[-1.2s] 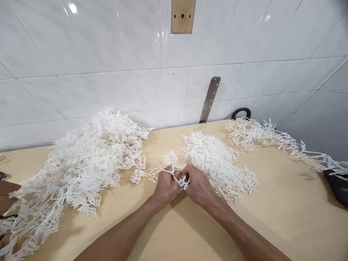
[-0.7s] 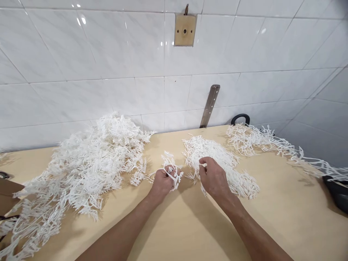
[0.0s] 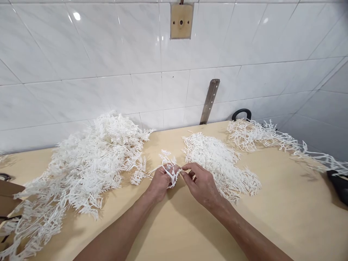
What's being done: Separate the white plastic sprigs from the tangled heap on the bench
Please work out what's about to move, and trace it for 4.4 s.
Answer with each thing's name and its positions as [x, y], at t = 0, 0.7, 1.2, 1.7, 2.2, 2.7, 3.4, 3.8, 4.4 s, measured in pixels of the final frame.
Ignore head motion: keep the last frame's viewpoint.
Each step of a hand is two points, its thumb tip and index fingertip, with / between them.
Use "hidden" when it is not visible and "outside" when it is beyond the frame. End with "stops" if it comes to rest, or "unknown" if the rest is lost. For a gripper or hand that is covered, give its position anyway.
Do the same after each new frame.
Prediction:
white plastic branch with sprigs: [171, 171] [173, 173] [173, 172] [170, 168] [175, 171] [180, 176] [182, 175] [180, 175] [177, 185]
left hand: [180, 166]/[176, 174] [181, 168]/[175, 177] [180, 167]/[175, 177] [177, 163]/[171, 172] [186, 173]/[179, 177] [193, 181]/[188, 178] [181, 185]/[181, 189] [174, 186]/[172, 193] [163, 171]/[164, 174]
right hand: [185, 172]/[183, 170] [184, 175]/[181, 172] [183, 175]/[181, 177] [181, 180]/[180, 185] [216, 153]/[217, 152] [186, 168]/[185, 173] [194, 160]/[194, 167] [192, 163]/[189, 167] [184, 171]/[181, 174]

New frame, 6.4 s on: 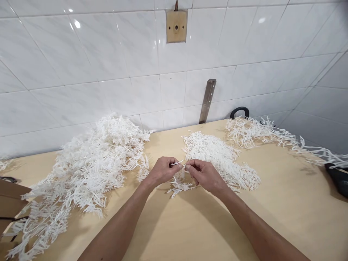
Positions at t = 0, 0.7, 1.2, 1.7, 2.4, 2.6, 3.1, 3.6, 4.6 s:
right hand: [186, 166]/[185, 169] [204, 155]/[204, 155] [187, 164]/[185, 166] [189, 165]/[187, 168] [195, 159]/[193, 158] [186, 165]/[184, 165] [189, 165]/[186, 167] [211, 153]/[210, 153] [186, 167]/[183, 170]

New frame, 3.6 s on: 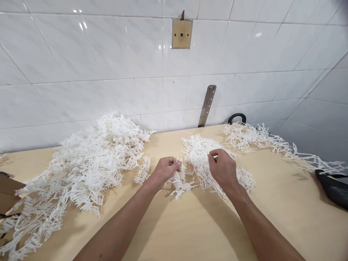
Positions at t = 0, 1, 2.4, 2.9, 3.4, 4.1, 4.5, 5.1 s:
right hand: [210, 155]/[209, 155] [186, 168]/[182, 170] [210, 157]/[209, 158] [183, 168]/[183, 172] [188, 172]/[186, 176] [207, 155]/[209, 152] [186, 168]/[185, 167] [186, 171]/[185, 177]

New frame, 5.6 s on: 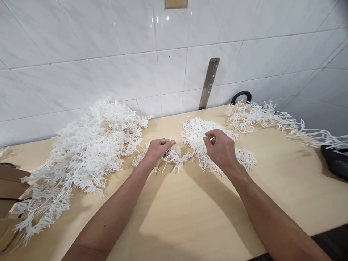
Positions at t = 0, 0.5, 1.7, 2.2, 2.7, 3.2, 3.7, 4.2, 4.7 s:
white plastic branch with sprigs: [174, 157] [174, 156] [176, 152] [178, 153] [180, 150] [181, 152] [181, 153] [181, 153] [177, 153]
left hand: [178, 142]/[174, 148] [179, 139]/[178, 148] [176, 138]/[170, 144] [177, 137]/[171, 140] [168, 127]/[174, 139] [183, 144]/[180, 148] [182, 147]/[175, 152] stops
right hand: [205, 138]/[205, 137] [191, 143]/[190, 146] [184, 149]/[188, 153] [184, 148]/[188, 152] [187, 146]/[190, 150] [187, 149]/[189, 152] [187, 150]/[189, 153] [183, 151]/[185, 154] [178, 155]/[181, 158]

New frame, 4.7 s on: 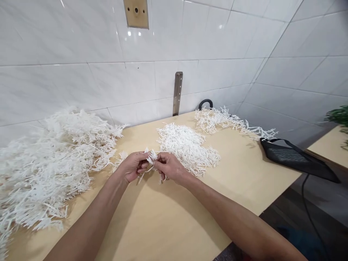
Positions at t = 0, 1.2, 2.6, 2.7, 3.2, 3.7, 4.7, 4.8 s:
left hand: [154, 154]/[150, 159] [160, 157]/[154, 162] [160, 156]/[157, 163] [159, 155]/[156, 162] [158, 154]/[154, 163] stops
right hand: [153, 163]/[156, 165] [159, 152]/[160, 157] [161, 160]/[162, 162] [161, 160]/[161, 161] [161, 159]/[161, 162] [170, 150]/[169, 153] [159, 156]/[157, 159] [160, 156]/[158, 160]

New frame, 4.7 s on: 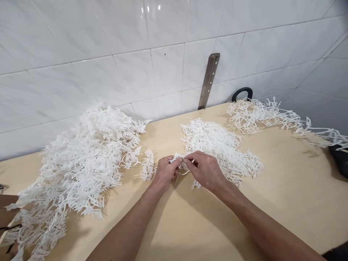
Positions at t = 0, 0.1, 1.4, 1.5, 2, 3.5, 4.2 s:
white plastic branch with sprigs: [181, 165] [182, 164] [182, 165] [182, 165] [187, 169] [180, 165] [180, 164]
left hand: [185, 158]/[179, 165] [186, 159]/[180, 167] [183, 160]/[181, 167] [183, 160]/[181, 167] [187, 161]/[187, 167] [184, 154]/[179, 163] [184, 155]/[179, 163]
right hand: [187, 159]/[184, 162] [188, 159]/[186, 163] [188, 159]/[186, 162] [188, 159]/[186, 162] [200, 148]/[199, 151] [184, 161]/[183, 162] [186, 161]/[183, 162]

